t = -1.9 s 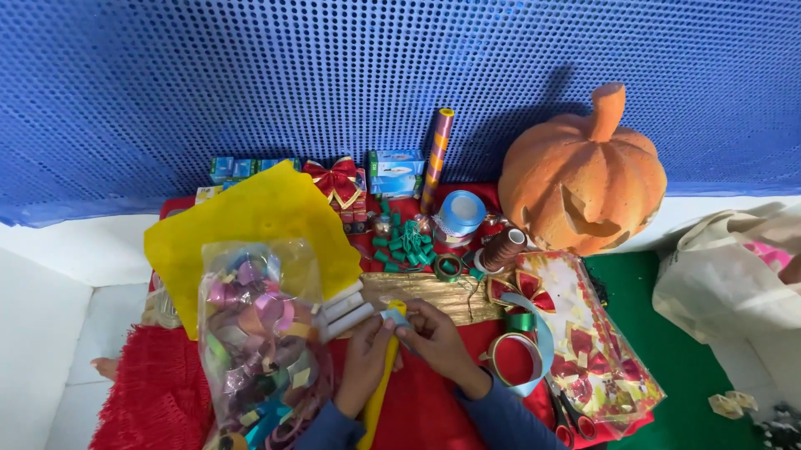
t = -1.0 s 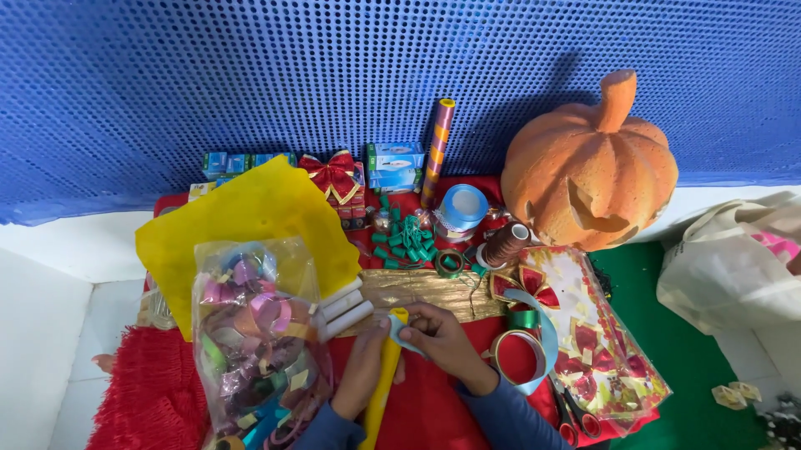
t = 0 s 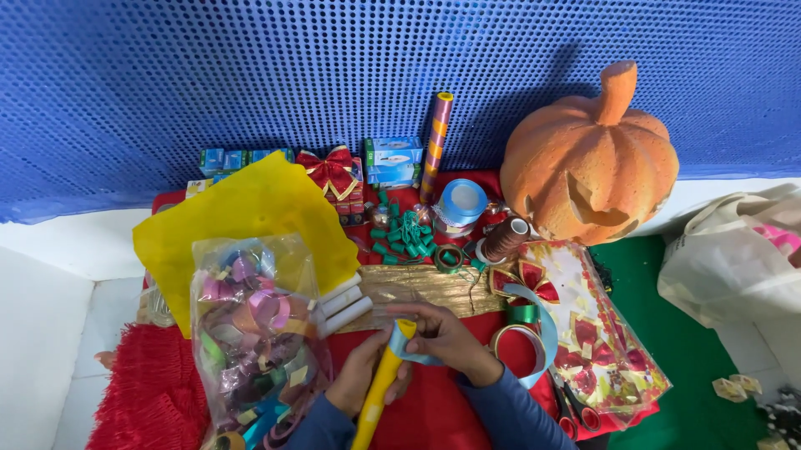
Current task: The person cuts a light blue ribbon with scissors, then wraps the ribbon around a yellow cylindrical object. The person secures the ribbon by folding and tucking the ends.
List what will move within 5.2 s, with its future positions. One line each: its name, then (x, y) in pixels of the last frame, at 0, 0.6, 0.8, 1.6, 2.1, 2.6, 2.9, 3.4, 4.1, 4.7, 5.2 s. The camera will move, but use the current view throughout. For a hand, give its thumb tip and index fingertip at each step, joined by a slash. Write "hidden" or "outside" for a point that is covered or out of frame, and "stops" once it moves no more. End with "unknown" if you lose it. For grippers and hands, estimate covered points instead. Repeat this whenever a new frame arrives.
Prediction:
yellow cylindrical tube: (380, 385) (382, 386) (381, 384) (389, 362) (387, 362) (385, 365) (384, 365) (383, 372) (380, 380) (387, 383) (390, 388)
light blue ribbon: (544, 357) (544, 357) (545, 357) (438, 343) (435, 343) (433, 344) (432, 344) (427, 339) (434, 359) (440, 358) (443, 361)
left hand: (391, 325)/(406, 372) (392, 322)/(418, 355) (392, 318)/(409, 361) (415, 345)/(404, 304) (410, 340)/(404, 303) (410, 338)/(403, 303) (410, 335)/(401, 303) (404, 335)/(397, 304) (389, 346)/(413, 315) (401, 344)/(423, 327) (405, 350)/(428, 335)
right hand: (407, 346)/(386, 311) (407, 347)/(401, 323) (404, 344)/(401, 319) (412, 316)/(413, 299) (410, 317)/(412, 299) (409, 317)/(410, 300) (409, 317)/(409, 300) (410, 320)/(408, 300) (424, 316)/(414, 303) (426, 324)/(412, 305) (433, 335)/(417, 319)

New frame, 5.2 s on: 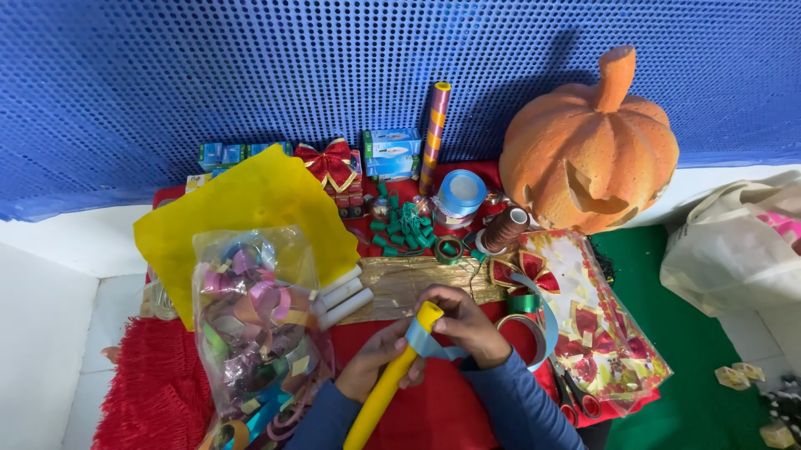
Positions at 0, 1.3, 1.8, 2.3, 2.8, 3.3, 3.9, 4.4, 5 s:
yellow cylindrical tube: (390, 379) (391, 353) (391, 353) (394, 350) (397, 345) (406, 342) (403, 345) (401, 346) (379, 343)
light blue ribbon: (443, 351) (440, 347) (440, 348) (440, 349) (440, 351) (442, 352) (442, 351) (441, 351) (428, 321)
left hand: (405, 341)/(428, 326) (411, 319)/(411, 329) (417, 325)/(408, 331) (419, 331)/(412, 319) (418, 332)/(404, 303) (418, 334)/(421, 309) (419, 335)/(418, 298) (422, 336)/(417, 298) (396, 316)/(380, 280)
right hand: (432, 325)/(416, 310) (412, 300)/(412, 291) (410, 293)/(414, 291) (410, 290)/(423, 295) (411, 289)/(423, 294) (417, 291)/(427, 299) (415, 286)/(427, 298) (415, 286)/(426, 298) (424, 291)/(410, 299)

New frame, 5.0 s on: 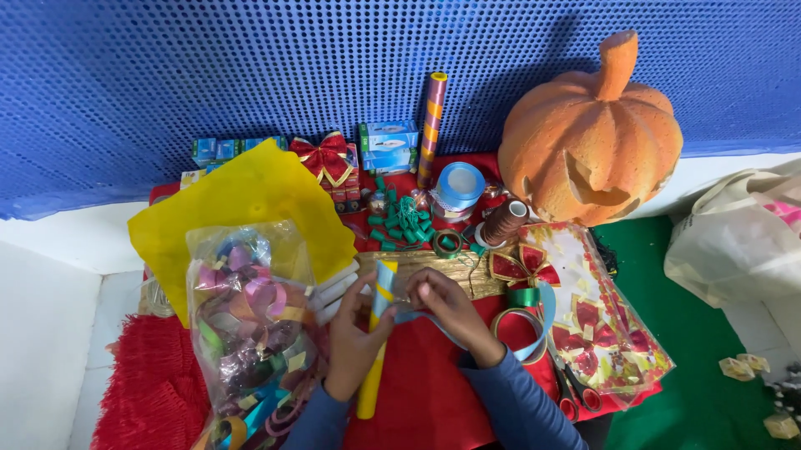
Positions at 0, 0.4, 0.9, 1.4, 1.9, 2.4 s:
light blue ribbon: (425, 316) (402, 311) (400, 313) stops
left hand: (394, 311)/(378, 275) (391, 309)/(375, 273) (389, 310)/(377, 274) (380, 309)/(379, 274) (366, 305)/(377, 273) (377, 305)/(380, 273)
right hand: (422, 286)/(408, 294) (397, 313)/(392, 302) (405, 308)/(405, 309) (406, 308)/(407, 309) (400, 310)/(401, 310) (396, 311)/(395, 307)

